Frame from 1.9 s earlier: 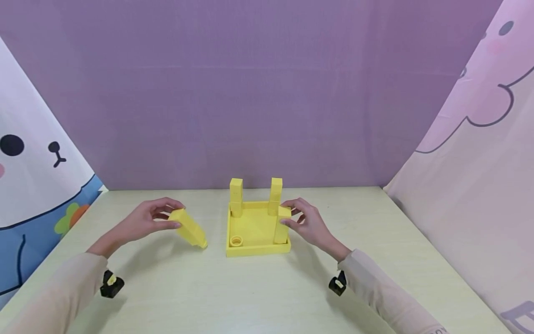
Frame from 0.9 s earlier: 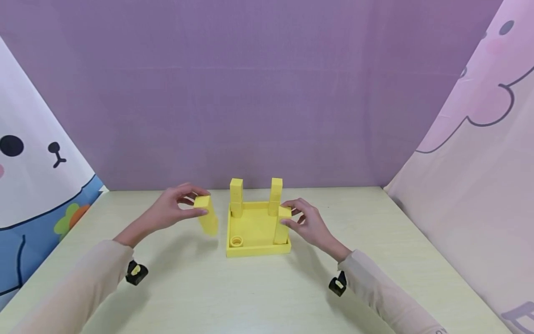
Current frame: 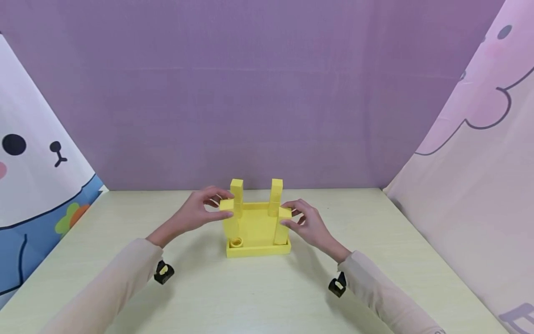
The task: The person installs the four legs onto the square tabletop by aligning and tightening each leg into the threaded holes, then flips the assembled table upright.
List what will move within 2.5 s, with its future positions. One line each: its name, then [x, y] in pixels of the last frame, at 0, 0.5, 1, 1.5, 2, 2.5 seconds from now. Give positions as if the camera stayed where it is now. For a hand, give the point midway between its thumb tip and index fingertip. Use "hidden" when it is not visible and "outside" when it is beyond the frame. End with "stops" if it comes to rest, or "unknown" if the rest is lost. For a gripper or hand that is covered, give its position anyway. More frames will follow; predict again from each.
left hand: [230, 208] [237, 213] [239, 216] stops

